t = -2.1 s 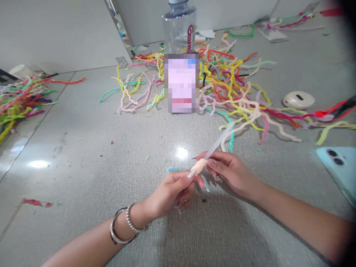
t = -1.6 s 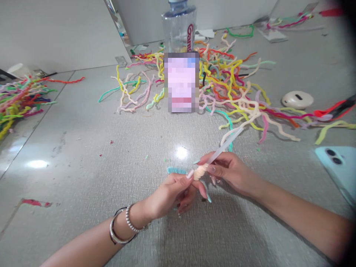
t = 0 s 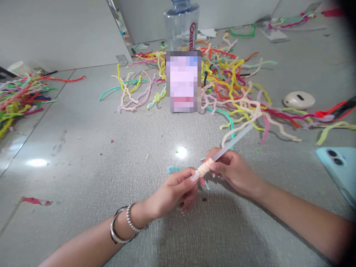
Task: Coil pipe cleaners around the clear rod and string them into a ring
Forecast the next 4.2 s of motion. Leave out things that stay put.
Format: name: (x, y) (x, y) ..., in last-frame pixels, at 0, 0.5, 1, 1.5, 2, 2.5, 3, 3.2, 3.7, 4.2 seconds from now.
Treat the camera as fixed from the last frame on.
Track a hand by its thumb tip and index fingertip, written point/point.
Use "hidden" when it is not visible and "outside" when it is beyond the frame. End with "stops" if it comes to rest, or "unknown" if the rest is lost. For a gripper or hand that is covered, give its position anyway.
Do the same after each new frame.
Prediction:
clear plastic rod: (219, 155) (213, 151) (212, 151) (210, 149) (210, 150) (211, 154) (209, 154) (209, 154) (210, 158) (214, 158)
peach pipe cleaner coil: (205, 168) (200, 162) (198, 163) (200, 159) (200, 160) (201, 163) (203, 163) (203, 163) (204, 168) (206, 167)
left hand: (197, 176)/(202, 187) (190, 167)/(195, 183) (188, 168)/(195, 182) (193, 169)/(191, 175) (189, 166)/(198, 177) (190, 166)/(195, 183) (195, 171)/(196, 181) (195, 171)/(200, 182) (196, 173)/(202, 192) (199, 176)/(195, 181)
right hand: (209, 165)/(206, 165) (205, 165)/(193, 157) (206, 161)/(202, 160) (208, 156)/(203, 154) (208, 154)/(202, 156) (208, 155)/(202, 156) (209, 154)/(201, 156) (209, 154)/(202, 157) (209, 155)/(210, 165) (204, 167)/(200, 168)

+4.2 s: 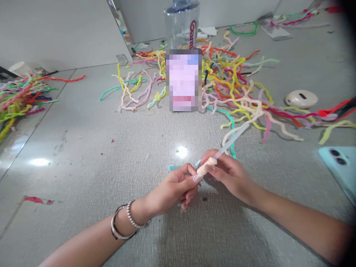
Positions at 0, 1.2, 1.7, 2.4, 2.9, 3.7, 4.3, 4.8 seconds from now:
clear plastic rod: (215, 158) (212, 154) (218, 154) (211, 158) (210, 160) (209, 163) (206, 178) (203, 179)
peach pipe cleaner coil: (206, 167) (204, 163) (204, 165) (208, 174) (207, 176) (203, 175) (200, 185) (199, 184)
left hand: (200, 176)/(195, 180) (199, 173)/(193, 177) (199, 173)/(192, 179) (208, 193)/(198, 196) (209, 193)/(198, 194) (201, 179)/(203, 193) (206, 185)/(202, 199) (206, 186)/(195, 204)
right hand: (205, 167)/(201, 168) (207, 160)/(206, 168) (216, 158)/(219, 175) (211, 155)/(214, 171) (207, 160)/(212, 176) (207, 167)/(210, 171) (211, 169)/(197, 165) (204, 183)/(200, 184)

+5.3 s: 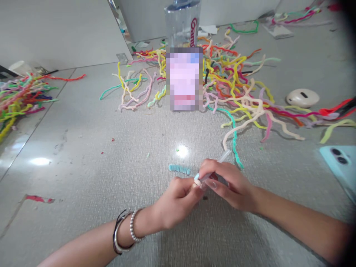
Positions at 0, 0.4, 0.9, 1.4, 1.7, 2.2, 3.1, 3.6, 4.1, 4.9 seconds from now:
clear plastic rod: (204, 179) (203, 182) (204, 183) (204, 183) (204, 184) (202, 186) (200, 185) (187, 178) (197, 184) (199, 190)
peach pipe cleaner coil: (197, 184) (199, 188) (200, 189) (200, 188) (200, 190) hidden hidden (183, 183) (187, 187) (195, 193)
left hand: (207, 183)/(192, 202) (206, 194)/(192, 203) (204, 200)/(193, 204) (203, 197)/(192, 205) (207, 198)/(194, 206) (209, 205)/(190, 209) (206, 184)/(185, 204) (192, 167)/(181, 188) (202, 179)/(189, 199) (213, 200)/(187, 210)
right hand: (206, 182)/(201, 183) (198, 192)/(202, 181) (197, 195)/(203, 181) (201, 187)/(201, 181) (199, 189)/(200, 183) (200, 193)/(199, 186) (201, 194)/(199, 185) (214, 149)/(204, 134) (212, 158)/(213, 166) (209, 164)/(216, 172)

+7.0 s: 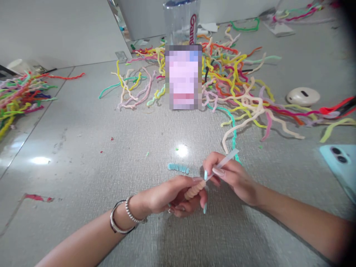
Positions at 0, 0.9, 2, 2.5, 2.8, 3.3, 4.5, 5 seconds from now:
clear plastic rod: (206, 180) (206, 182) (206, 188) (206, 190) (205, 187) (206, 187) hidden (203, 177)
peach pipe cleaner coil: (195, 190) (196, 191) (194, 197) (194, 199) (193, 196) (192, 197) hidden (196, 189)
left hand: (201, 177)/(203, 207) (200, 180)/(194, 206) (203, 195)/(188, 209) (200, 195)/(188, 209) (202, 189)/(197, 208) (203, 188)/(201, 207) unknown
right hand: (211, 169)/(209, 179) (209, 170)/(209, 180) (212, 180)/(209, 188) (212, 181)/(209, 190) (212, 178)/(209, 186) (210, 180)/(209, 189) unknown

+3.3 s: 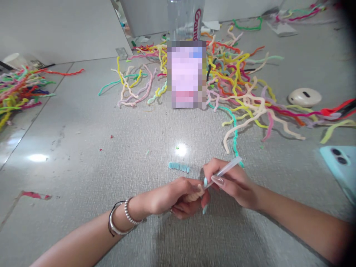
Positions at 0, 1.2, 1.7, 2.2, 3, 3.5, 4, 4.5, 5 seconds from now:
clear plastic rod: (207, 186) hidden (204, 176) (199, 177) (207, 186) (214, 181) (235, 149) (230, 153) (230, 152)
peach pipe cleaner coil: (194, 196) hidden (198, 187) hidden hidden hidden hidden hidden hidden

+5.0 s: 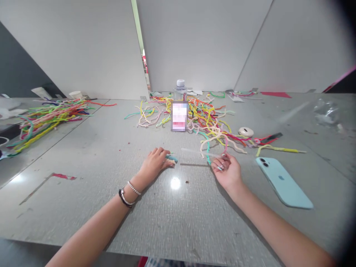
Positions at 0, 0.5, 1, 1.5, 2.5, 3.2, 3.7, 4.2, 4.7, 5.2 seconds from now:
clear plastic rod: (202, 154) (174, 180) (184, 175) (182, 177) (176, 176) (173, 175) (170, 182) (171, 179) stops
cream pipe cleaner: (210, 139) (210, 139) (210, 139) (226, 159) (198, 173) (199, 161) (196, 165) (200, 162) (197, 162) (197, 162)
cream pipe cleaner: (229, 141) (229, 141) (229, 141) (233, 154) (212, 159) (214, 152) (210, 151) (206, 146) (189, 152) (190, 155)
teal green pipe cleaner: (208, 146) (208, 146) (208, 146) (205, 165) (196, 163) (189, 154) (190, 144) (214, 143) (212, 143) (224, 145)
left hand: (174, 165)/(170, 154) (182, 166)/(186, 175) (188, 177)/(186, 184) (187, 176)/(183, 183) (187, 178)/(184, 176) (180, 172)/(179, 172) (175, 180)/(175, 180) (176, 175)/(178, 176) stops
right hand: (222, 152)/(225, 159) (183, 210)/(170, 207) (199, 168)/(196, 158) (207, 181)/(208, 166) (215, 162)/(209, 152) (198, 175)/(193, 174) (200, 170)/(196, 160) (222, 153)/(221, 146) (217, 155)/(213, 150) (209, 155)/(206, 148)

